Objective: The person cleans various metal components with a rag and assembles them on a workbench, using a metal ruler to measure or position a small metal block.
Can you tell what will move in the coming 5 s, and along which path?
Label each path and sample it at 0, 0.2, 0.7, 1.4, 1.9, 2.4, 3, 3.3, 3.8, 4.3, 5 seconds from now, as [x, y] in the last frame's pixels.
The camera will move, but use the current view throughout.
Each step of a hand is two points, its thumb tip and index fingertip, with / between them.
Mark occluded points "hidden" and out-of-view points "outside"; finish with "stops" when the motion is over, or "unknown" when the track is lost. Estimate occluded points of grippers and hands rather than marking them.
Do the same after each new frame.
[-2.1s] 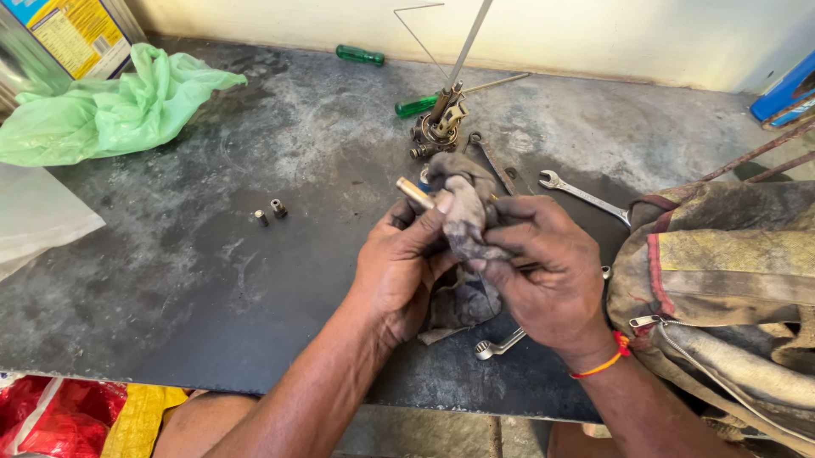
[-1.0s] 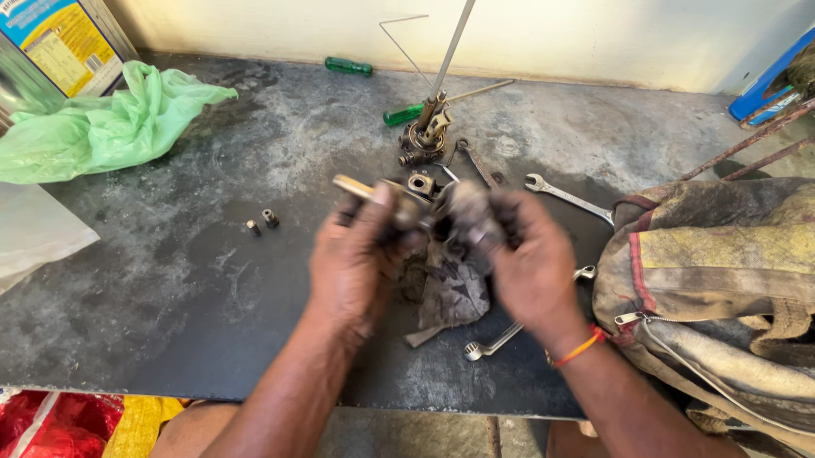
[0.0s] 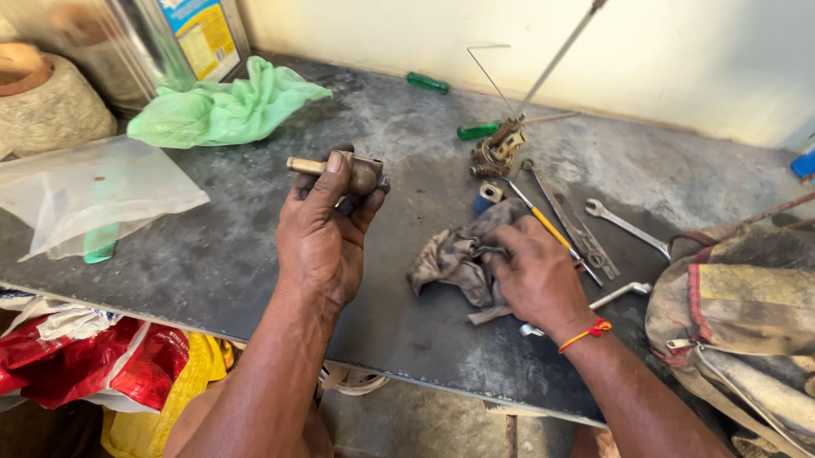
dirty grey rag: [469, 257] [477, 264] [615, 169] [665, 165] [579, 179] stops
rounded metal part with brass stem: [350, 174] [318, 173] [284, 186] [331, 197] [402, 214] [416, 210] [426, 203] [427, 205] [427, 207] [428, 209] [431, 217]
small silver bolt: hidden hidden hidden [495, 252] [495, 252] [465, 210] [447, 211] [444, 213] [444, 216] [445, 218] hidden
left hand: [332, 161]/[342, 156] [296, 158]/[305, 155] [258, 172]/[276, 173] [331, 183]/[335, 181] [403, 207]/[407, 199] [414, 202]/[420, 198] [424, 192]/[431, 190] [427, 193]/[433, 196] [428, 195]/[434, 200] [422, 194]/[435, 201] [430, 202]/[438, 208]
right hand: [488, 261]/[491, 242] [522, 221]/[523, 204] [742, 86]/[740, 94] [760, 95]/[763, 81] [510, 264]/[501, 241] [470, 218]/[465, 204] [451, 226]/[451, 213] [450, 227]/[449, 214] [449, 230]/[450, 216] [448, 228]/[455, 220] [446, 222]/[464, 237]

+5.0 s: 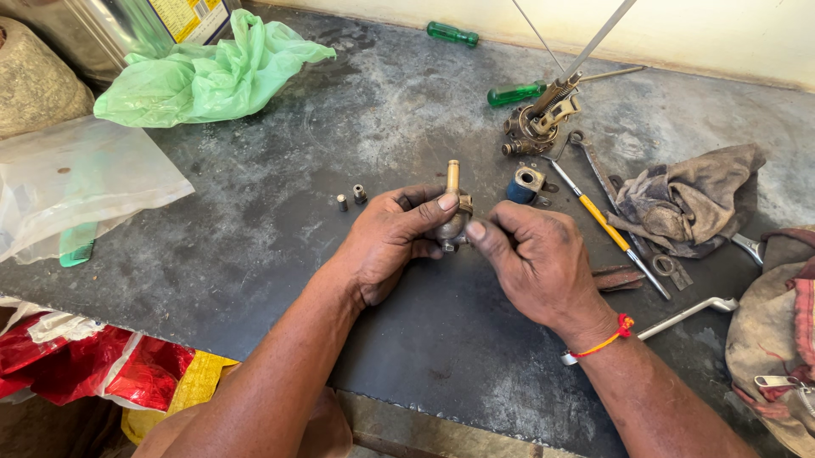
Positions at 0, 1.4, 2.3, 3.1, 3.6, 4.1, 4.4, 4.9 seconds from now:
rounded metal part with brass stem: [452, 214] [447, 213] [427, 209] [439, 211] [466, 229] stops
small silver bolt: hidden hidden [457, 226] [468, 230] [484, 256] [489, 244] [490, 245] [481, 245]
flat dark metal ruler-like blade: [667, 263] [667, 263] hidden [655, 233] [617, 200] [569, 190] [563, 182] [553, 197]
left hand: [450, 197]/[462, 199] [443, 195]/[459, 196] [426, 198]/[432, 186] [450, 205]/[438, 184] [479, 220]/[471, 164] [473, 212]/[475, 201] stops
right hand: [471, 226]/[496, 243] [462, 235]/[486, 237] [550, 211]/[557, 211] [656, 233]/[685, 223] [599, 224]/[620, 200] [526, 200]/[555, 178] [514, 202]/[539, 183] [501, 212]/[515, 203]

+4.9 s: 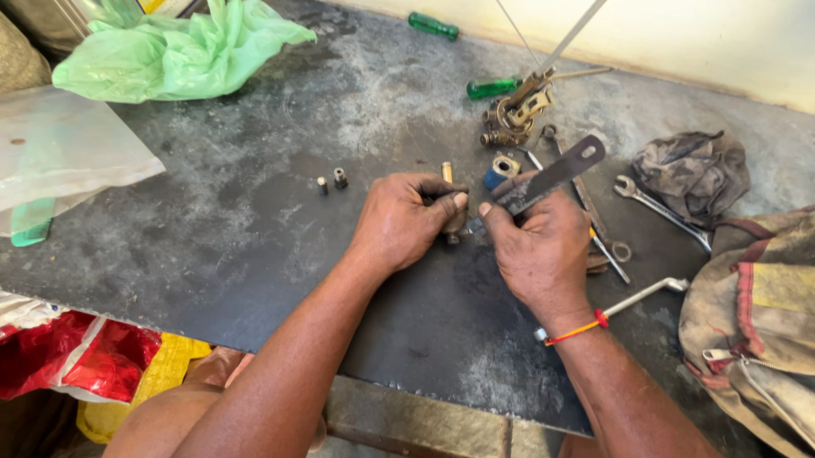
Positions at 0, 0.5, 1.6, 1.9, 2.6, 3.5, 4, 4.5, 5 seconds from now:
flat dark metal ruler-like blade: [540, 183] [549, 195] [565, 204] [565, 197] [568, 224] [562, 224] [560, 215] [566, 203] [571, 219]
right hand: [487, 199]/[499, 190] [486, 210]/[498, 203] [487, 217]/[497, 213] [487, 214]/[496, 210] [489, 208]/[493, 209] [493, 206]/[498, 210] [495, 208]/[499, 207] [496, 207]/[500, 205] [492, 214]/[494, 212]

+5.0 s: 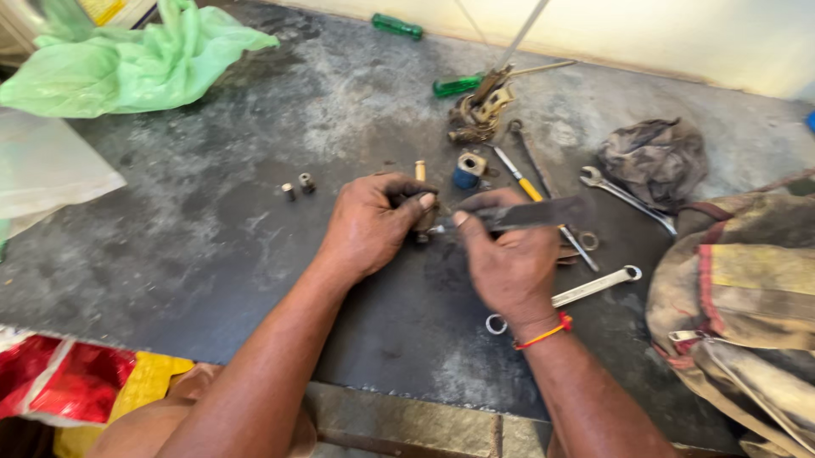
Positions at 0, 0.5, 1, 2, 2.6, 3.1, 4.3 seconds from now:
flat dark metal ruler-like blade: [522, 215] [494, 228] [480, 235] [517, 211] [501, 222] [501, 223] [489, 208]
left hand: [430, 199]/[429, 194] [426, 194]/[426, 198] [428, 200]/[426, 199] [418, 215]/[437, 184] [439, 248]/[443, 185] stops
right hand: [458, 214]/[461, 211] [443, 230]/[448, 223] [434, 237]/[440, 228] [473, 214]/[476, 200] [458, 217]/[457, 209] [456, 213]/[459, 205] [454, 218]/[450, 214]

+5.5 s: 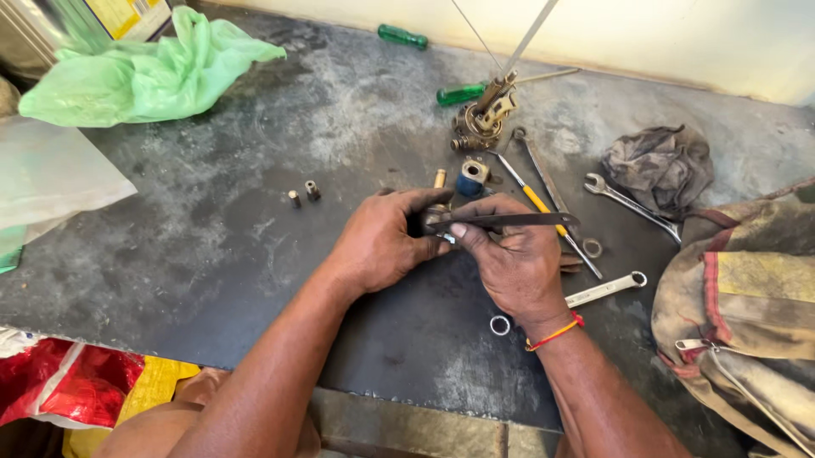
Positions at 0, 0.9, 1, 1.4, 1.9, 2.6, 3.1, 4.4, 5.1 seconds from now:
small silver bolt: [448, 238] [450, 234] [451, 237] [451, 230] [450, 231] [444, 228] [441, 221] [454, 235] [454, 234]
flat dark metal ruler-like blade: [507, 219] [521, 198] [512, 210] [522, 195] [520, 195] [517, 211] [505, 211] [493, 225] [509, 220]
right hand: [456, 215]/[458, 207] [462, 215]/[468, 204] [460, 213]/[466, 202] [465, 213]/[467, 204] [464, 216]/[468, 205] [464, 221]/[467, 210] [474, 218]/[474, 212] [460, 229]/[457, 219] [467, 218]/[467, 208]

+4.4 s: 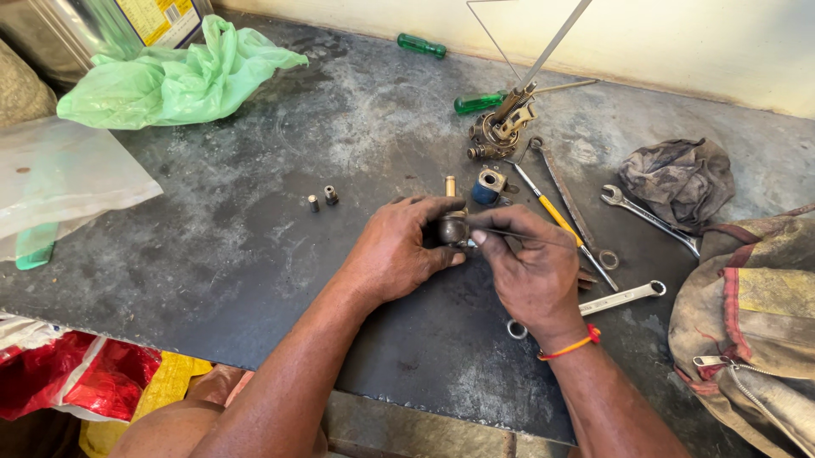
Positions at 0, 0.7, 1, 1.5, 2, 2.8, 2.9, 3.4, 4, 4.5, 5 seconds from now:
flat dark metal ruler-like blade: [509, 234] [526, 230] [526, 247] [523, 234] [525, 253] [512, 264] [498, 246] [499, 274] stops
left hand: [462, 262]/[460, 200] [453, 256]/[456, 198] [458, 250]/[457, 193] [457, 255]/[458, 196] [458, 254]/[461, 193] [461, 251]/[461, 191] [460, 249]/[459, 186] [459, 246]/[447, 196] stops

